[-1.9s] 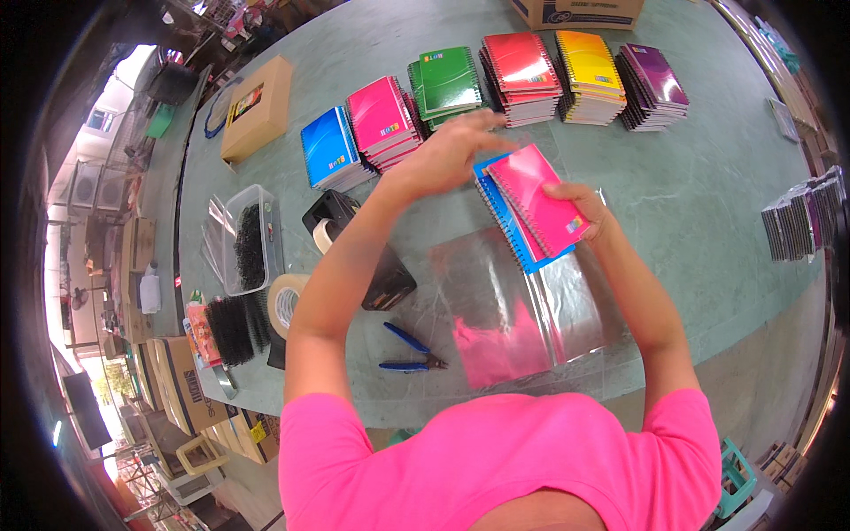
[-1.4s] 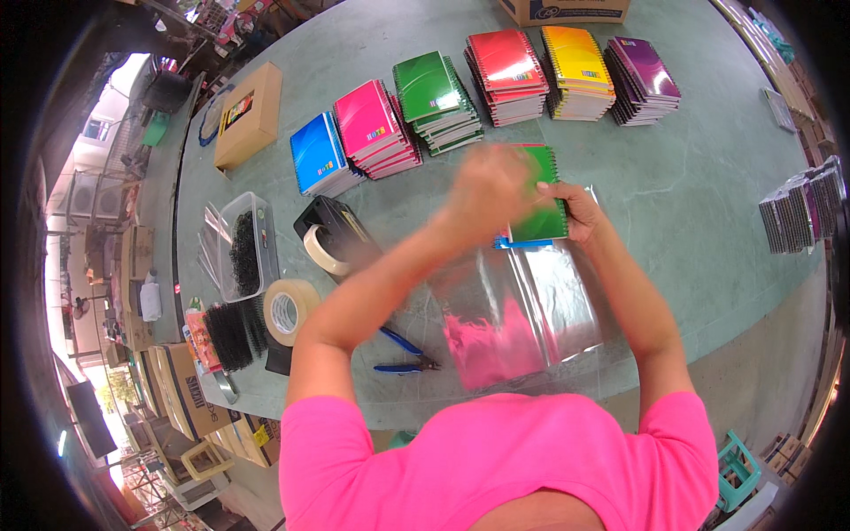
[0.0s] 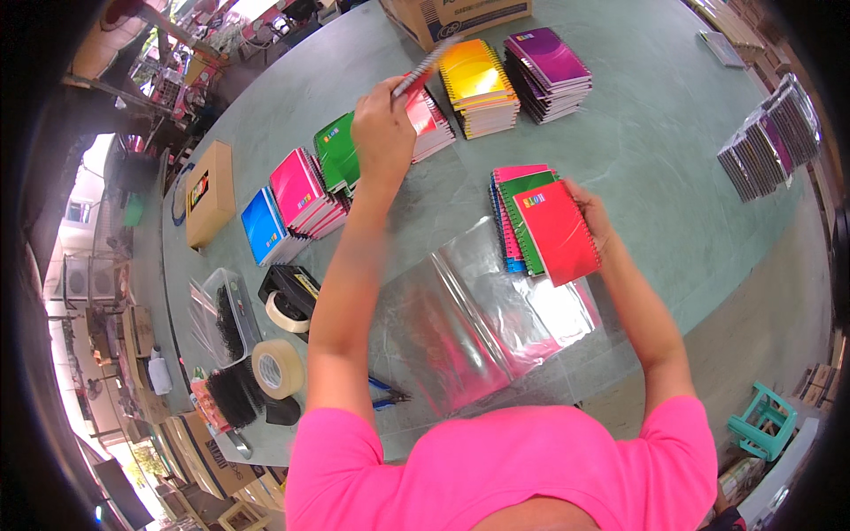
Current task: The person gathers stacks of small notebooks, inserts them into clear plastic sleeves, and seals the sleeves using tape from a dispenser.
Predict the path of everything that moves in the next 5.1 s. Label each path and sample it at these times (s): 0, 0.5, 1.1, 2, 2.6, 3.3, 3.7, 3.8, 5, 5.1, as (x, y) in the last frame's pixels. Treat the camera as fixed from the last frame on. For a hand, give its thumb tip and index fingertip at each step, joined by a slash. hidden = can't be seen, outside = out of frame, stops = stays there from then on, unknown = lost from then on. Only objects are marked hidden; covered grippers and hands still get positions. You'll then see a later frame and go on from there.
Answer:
stack of assorted spiral notebooks: (547, 226) (592, 225) (641, 235) (470, 362) (483, 339) (472, 317) (472, 301) (466, 307) stops
clear plastic sleeve: (489, 313) (489, 313) (489, 313) (489, 313) (489, 313) (489, 313) (489, 313) (489, 313) (498, 283) (496, 283)
left hand: (412, 104)/(416, 91) (466, 86)/(461, 77) (562, 81)/(549, 66) (499, 354)/(435, 317) (501, 340)/(457, 316) (498, 331)/(471, 296) (495, 299)/(434, 282) (474, 288)/(428, 286) (547, 324)/(541, 329) (544, 329)/(538, 332)
right hand: (559, 192)/(534, 194) (597, 204)/(578, 204) (652, 214)/(621, 210) (500, 377)/(469, 304) (480, 358)/(493, 286) (467, 297)/(498, 299) (469, 283)/(496, 266) (463, 288)/(495, 273) (558, 299)/(558, 286) (557, 274)/(559, 268)

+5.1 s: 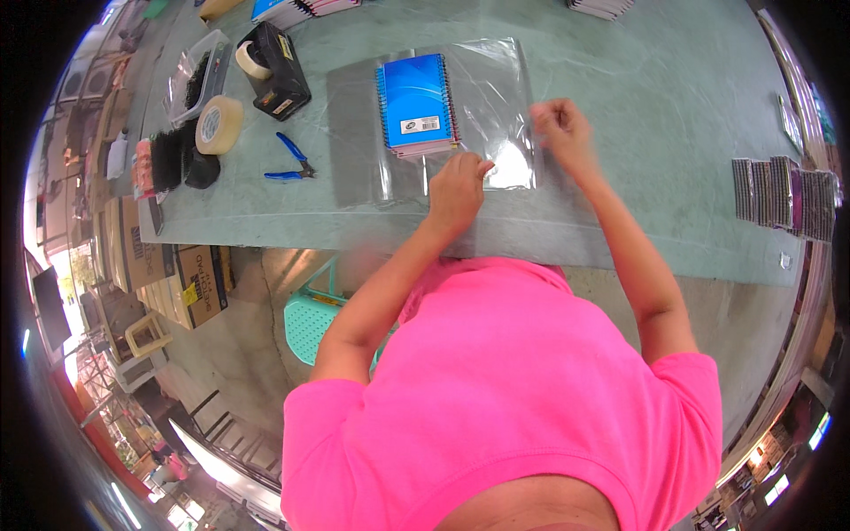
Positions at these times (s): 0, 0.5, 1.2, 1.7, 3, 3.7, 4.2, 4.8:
stack of assorted spiral notebooks: (417, 102) (423, 102) (436, 114) (424, 111) (422, 109) (433, 105) (451, 99) (437, 114)
clear plastic sleeve: (461, 119) (447, 119) (439, 107) (419, 105) (419, 104) (413, 99) (408, 103) (414, 109)
left hand: (484, 168)/(477, 169) (393, 79)/(373, 65) (449, 56)/(444, 38) (417, 69)/(424, 62) (427, 123)/(414, 125) (415, 105)/(402, 114) (268, 82)/(281, 95) (446, 93)/(430, 82)
right hand: (522, 117)/(528, 119) (480, 105)/(495, 121) (413, 141)/(421, 130) (429, 141)/(414, 117) (432, 129)/(404, 83) (450, 115)/(432, 96) (451, 111)/(447, 93) (435, 120)/(428, 49)

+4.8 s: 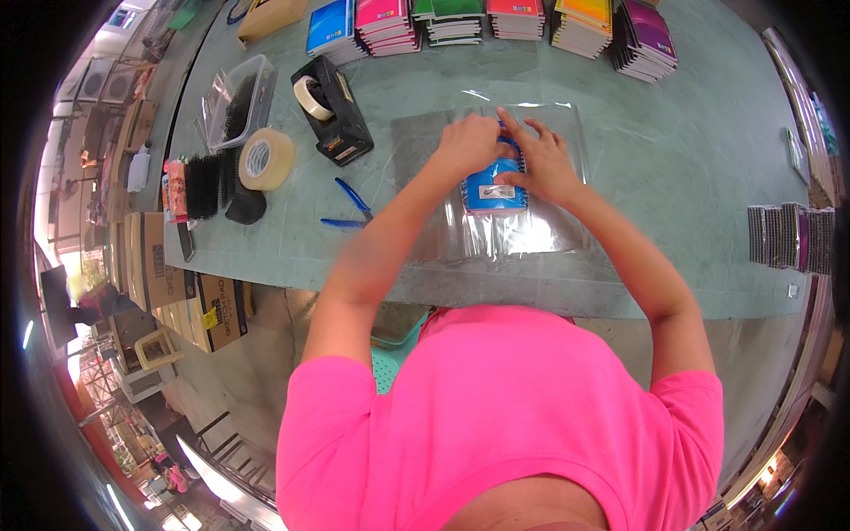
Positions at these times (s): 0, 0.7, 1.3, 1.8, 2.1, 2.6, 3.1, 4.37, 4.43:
stack of assorted spiral notebooks: (495, 173) (502, 152) (503, 156) (495, 159) (501, 160) (490, 159) (498, 160) (486, 161) (485, 164)
clear plastic sleeve: (495, 179) (502, 158) (505, 168) (495, 167) (498, 168) (490, 169) (498, 163) (484, 165) (484, 168)
left hand: (512, 158)/(494, 143) (500, 198)/(485, 130) (479, 191)/(497, 146) (469, 147)/(471, 144) (491, 153)/(489, 138) (476, 175)/(468, 148) (484, 152)/(481, 140) (314, 125)/(324, 140) (314, 114)/(322, 131)
right hand: (499, 182)/(498, 113) (498, 170)/(511, 130) (526, 192)/(537, 161) (513, 190)/(499, 170) (506, 187)/(499, 170) (501, 184)/(498, 170) (506, 157)/(509, 140) (499, 177)/(492, 168) (500, 176)/(494, 167)

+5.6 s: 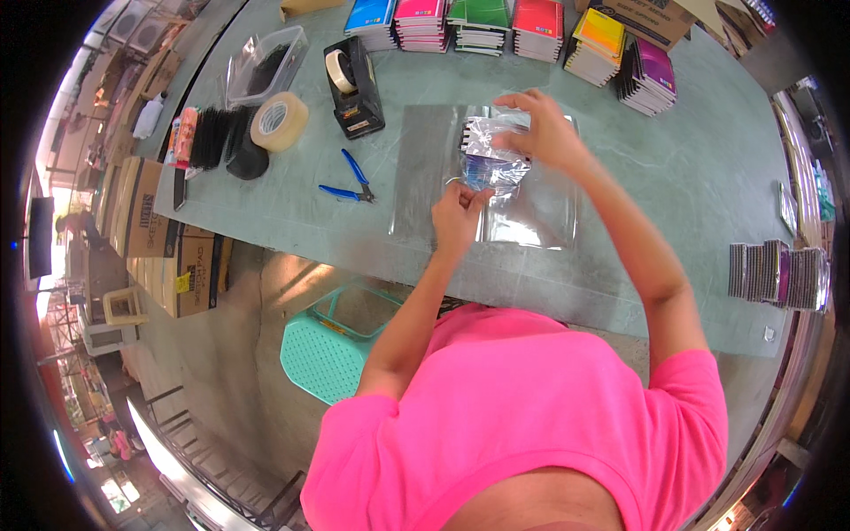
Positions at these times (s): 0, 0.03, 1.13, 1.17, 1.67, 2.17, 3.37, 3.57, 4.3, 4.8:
stack of assorted spiral notebooks: (495, 150) (499, 150) (506, 161) (508, 162) (517, 153) (503, 151) (507, 154) (504, 154) (503, 162) (502, 164)
clear plastic sleeve: (495, 153) (499, 153) (506, 161) (508, 162) (516, 158) (503, 153) (506, 159) (503, 157) (503, 164) (502, 166)
left hand: (488, 190)/(470, 198) (494, 200)/(478, 206) (496, 127)/(505, 140) (497, 128)/(506, 141) (507, 177)/(521, 126) (474, 181)/(499, 177) (492, 163)/(504, 126) (496, 171)/(491, 107) (492, 161)/(494, 145) (480, 190)/(491, 177)
right hand: (499, 139)/(495, 93) (497, 143)/(493, 94) (527, 141)/(514, 142) (529, 141)/(517, 142) (523, 185)/(543, 157) (519, 182)/(516, 154) (513, 183)/(516, 166) (509, 173)/(515, 163) (519, 162)/(509, 144) (506, 176)/(492, 149)

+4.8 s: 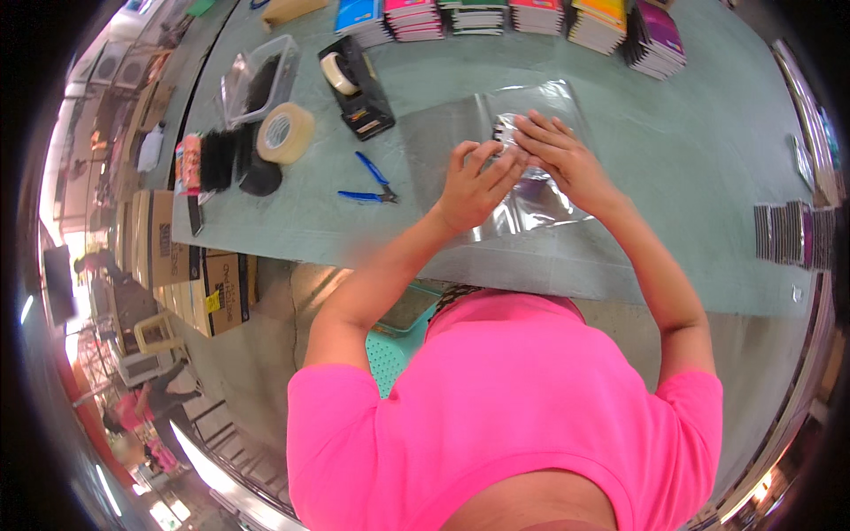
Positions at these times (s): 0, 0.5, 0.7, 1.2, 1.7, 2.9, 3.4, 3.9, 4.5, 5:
stack of assorted spiral notebooks: (526, 149) (519, 153) (521, 153) (528, 153) (522, 142) (812, 242) (797, 226) stops
clear plastic sleeve: (526, 151) (519, 153) (521, 153) (528, 154) (522, 142) (810, 241) hidden hidden hidden hidden
stack of assorted spiral notebooks: hidden hidden hidden hidden hidden hidden hidden (360, 5) (469, 42) (481, 76)
blue spiral notebook: hidden hidden hidden hidden hidden hidden hidden hidden (432, 29) (431, 68)
left hand: (507, 178)/(517, 164) (352, 78)/(351, 92) (362, 122)/(367, 132) (522, 159)/(521, 175) (503, 179)/(474, 168) (639, 320)/(651, 307) (673, 218)/(665, 253) (392, 26)/(371, 14) (456, 22)/(441, 7) (418, 69)/(431, 44)
right hand: (531, 161)/(514, 135) (536, 164)/(520, 137) (538, 163)/(518, 139) (533, 168)/(517, 127) (520, 142)/(522, 93) (802, 252)/(811, 242) (551, 243)/(537, 243) (497, 132)/(486, 119) (470, 40)/(466, 43) (484, 69)/(479, 74)

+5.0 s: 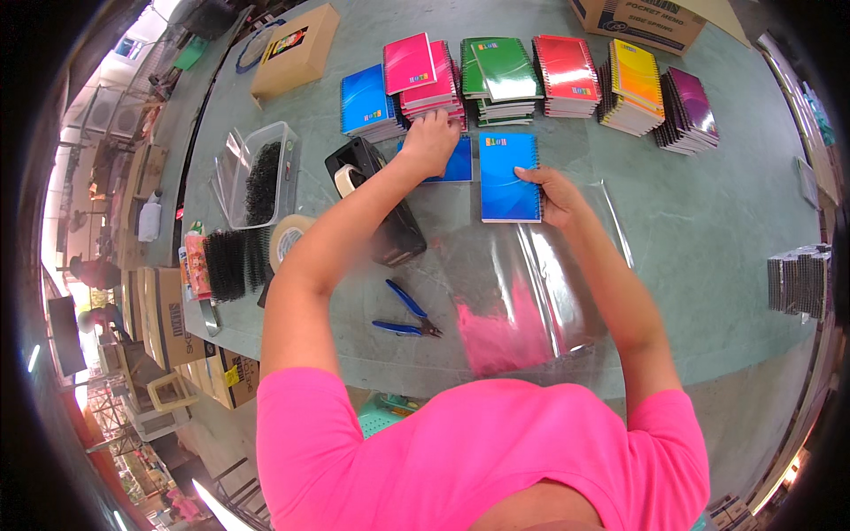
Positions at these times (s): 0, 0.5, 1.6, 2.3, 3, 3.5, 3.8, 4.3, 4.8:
stack of assorted spiral notebooks: (510, 178) (565, 165) (551, 199) (593, 212) (635, 236) (661, 249) (663, 242) (660, 238) (688, 260)
blue spiral notebook: (449, 159) (463, 144) (376, 96) stops
left hand: (435, 163)/(447, 131) (476, 134)/(473, 114) (494, 82)/(504, 71) (589, 112)/(606, 107) (643, 153)/(654, 152) (682, 248)/(687, 232) (627, 99)/(624, 81) (695, 122)/(690, 105) (704, 121)/(695, 104)
right hand: (514, 172)/(506, 172) (575, 156)/(563, 156) (569, 180)/(549, 182) (628, 183)/(596, 182) (658, 222)/(636, 206) (697, 222)/(668, 210) (683, 237)/(664, 222) (675, 228)/(654, 218) (711, 247)/(692, 234)

